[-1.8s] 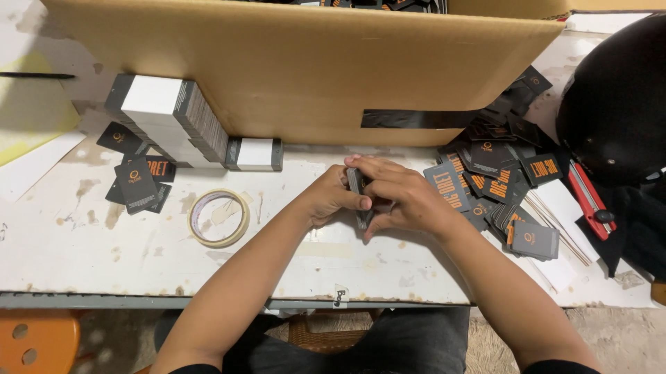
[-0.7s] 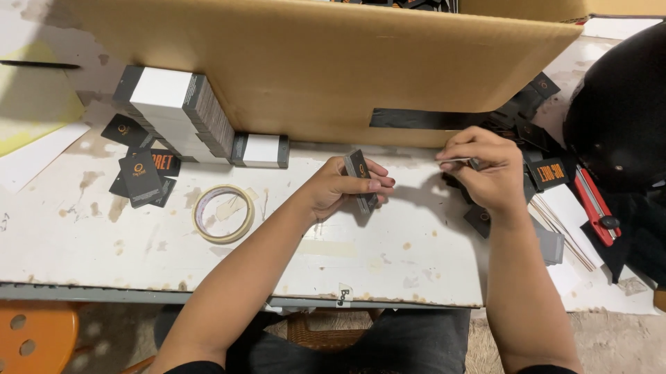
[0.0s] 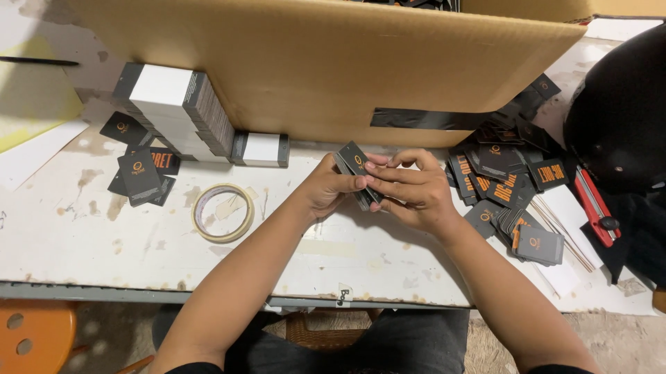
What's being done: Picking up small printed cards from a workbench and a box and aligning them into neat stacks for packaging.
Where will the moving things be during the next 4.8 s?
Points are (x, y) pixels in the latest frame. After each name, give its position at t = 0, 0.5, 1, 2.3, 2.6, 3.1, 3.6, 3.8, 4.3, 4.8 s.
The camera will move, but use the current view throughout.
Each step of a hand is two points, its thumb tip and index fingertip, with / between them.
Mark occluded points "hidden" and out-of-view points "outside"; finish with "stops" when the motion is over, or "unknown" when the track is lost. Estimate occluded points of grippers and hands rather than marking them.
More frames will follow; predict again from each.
stack of black printed cards: (356, 177) (358, 178) (355, 177) (369, 197) (366, 201) (367, 184) (367, 181) (366, 181) (364, 177) (357, 176)
black card with orange logo: (499, 157) (499, 157) (499, 157) (499, 157) (499, 157) (499, 157) (496, 154) (494, 155) (429, 166) (380, 168)
left hand: (372, 185)/(385, 162) (371, 175)/(380, 159) (374, 171)/(379, 165) (383, 190)/(387, 188) (384, 201)/(386, 192) (390, 208)/(395, 187) (385, 202)/(391, 183) (384, 202)/(391, 183) (386, 198)/(390, 174) (383, 195)/(387, 169)
right hand: (367, 205)/(363, 178) (368, 212)/(366, 183) (365, 213)/(363, 191) (352, 233)/(378, 199) (354, 241)/(381, 203) (396, 215)/(415, 185) (484, 156)/(506, 151) (486, 165)/(497, 162) (433, 187)/(435, 154) (386, 175)/(395, 145)

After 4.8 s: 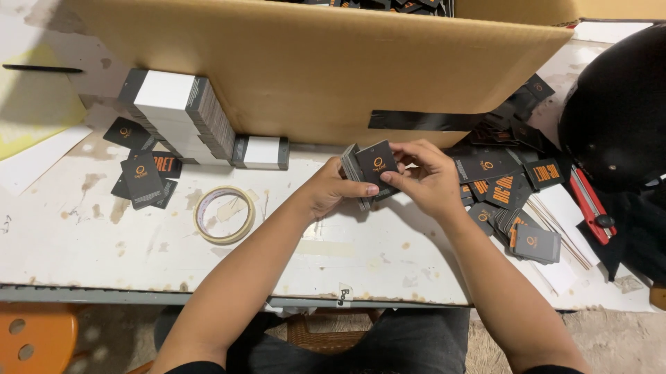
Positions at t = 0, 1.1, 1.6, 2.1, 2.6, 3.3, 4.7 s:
stack of black printed cards: (356, 177) (364, 195) (368, 194) (362, 185) (370, 195) (348, 159) (331, 164)
black card with orange logo and white text: hidden hidden hidden hidden hidden (361, 198) (95, 166)
left hand: (382, 195)/(385, 169) (387, 208)/(391, 191) (390, 211)/(386, 193) (383, 199)/(384, 183) (390, 218)/(390, 198) (369, 175)/(372, 171) (349, 169)/(356, 158)
right hand: (385, 175)/(393, 146) (361, 223)/(382, 195) (361, 228)/(380, 193) (388, 206)/(409, 145) (380, 177)/(377, 165) (369, 175)/(366, 180) (475, 194)/(488, 166)

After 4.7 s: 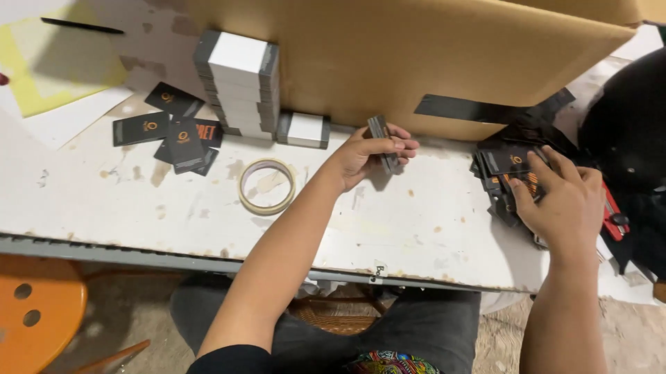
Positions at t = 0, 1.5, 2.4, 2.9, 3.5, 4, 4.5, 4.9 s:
stack of black printed cards: (383, 143) (403, 163) (407, 171) (416, 175) (412, 172) (415, 174) (426, 163) (425, 164)
left hand: (401, 148)/(406, 139) (416, 169)/(435, 157) (416, 181)/(422, 167) (429, 190)/(427, 173) (430, 192)/(430, 172) (426, 188)/(430, 174) (425, 157)/(430, 162) (426, 157)/(432, 161)
right hand: (513, 182)/(527, 157) (413, 194)/(413, 188) (390, 226)/(423, 122) (395, 220)/(411, 135) (404, 222)/(424, 125) (404, 226)/(413, 140) (402, 201)/(428, 132) (402, 198)/(430, 131)

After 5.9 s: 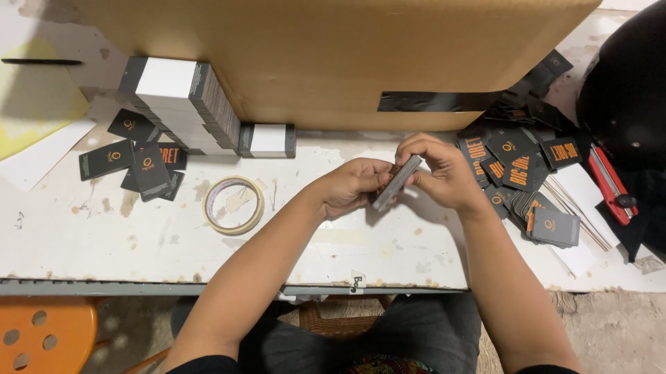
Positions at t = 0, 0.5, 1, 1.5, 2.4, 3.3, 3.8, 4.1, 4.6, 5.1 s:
stack of black printed cards: (398, 182) (401, 151) (395, 156) (382, 184) (388, 176) (376, 181) (383, 178) stops
left hand: (393, 174)/(405, 179) (393, 164)/(388, 141) (390, 165)/(390, 159) (398, 199)/(399, 181) (407, 186)/(403, 172) (396, 173)/(398, 169) (402, 186)/(403, 172) (404, 184)/(400, 177) (391, 177)/(394, 163) (390, 172)/(396, 161)
right hand: (399, 181)/(399, 160) (406, 153)/(411, 139) (402, 160)/(407, 144) (386, 187)/(389, 143) (368, 208)/(379, 138) (363, 228)/(369, 138) (366, 212)/(374, 143) (367, 212)/(375, 141) (369, 210)/(377, 139) (369, 214)/(378, 136)

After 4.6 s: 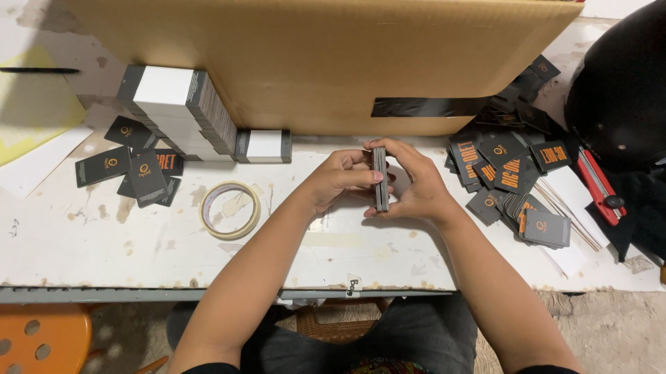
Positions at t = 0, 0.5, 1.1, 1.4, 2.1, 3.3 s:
stack of black printed cards: (381, 179) (380, 178) (386, 173) (399, 164) (408, 158) (426, 172)
black BIG ORET card: hidden hidden hidden hidden (380, 156) (390, 171)
left hand: (385, 181)/(388, 167) (383, 176)/(389, 166) (364, 168)/(371, 159) (370, 160)/(371, 161) (377, 168)/(377, 163) (386, 180)/(387, 180)
right hand: (363, 214)/(371, 144) (363, 218)/(371, 141) (369, 218)/(381, 137) (383, 213)/(395, 129) (392, 202)/(406, 120) (435, 181)/(400, 158)

